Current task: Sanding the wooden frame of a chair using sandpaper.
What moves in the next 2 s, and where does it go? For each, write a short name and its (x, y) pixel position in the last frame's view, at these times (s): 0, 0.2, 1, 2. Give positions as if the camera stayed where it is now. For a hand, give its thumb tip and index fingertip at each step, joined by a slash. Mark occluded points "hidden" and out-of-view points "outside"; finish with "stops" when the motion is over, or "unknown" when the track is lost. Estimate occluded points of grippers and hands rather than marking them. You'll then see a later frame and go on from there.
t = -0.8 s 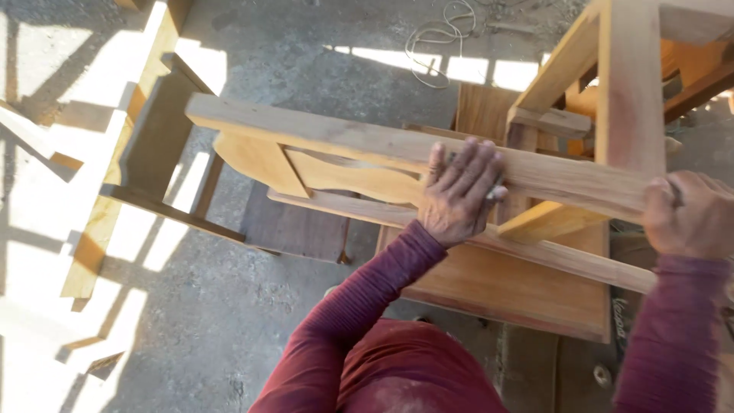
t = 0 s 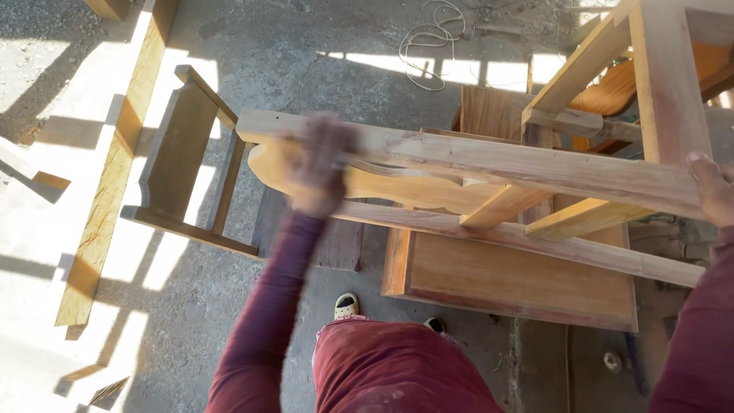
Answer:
small piece of sandpaper: (325, 142) (349, 152) (450, 176) (405, 159)
left hand: (349, 152)/(359, 125) (360, 156)/(363, 127) (448, 180)/(468, 155) (401, 171)/(427, 152)

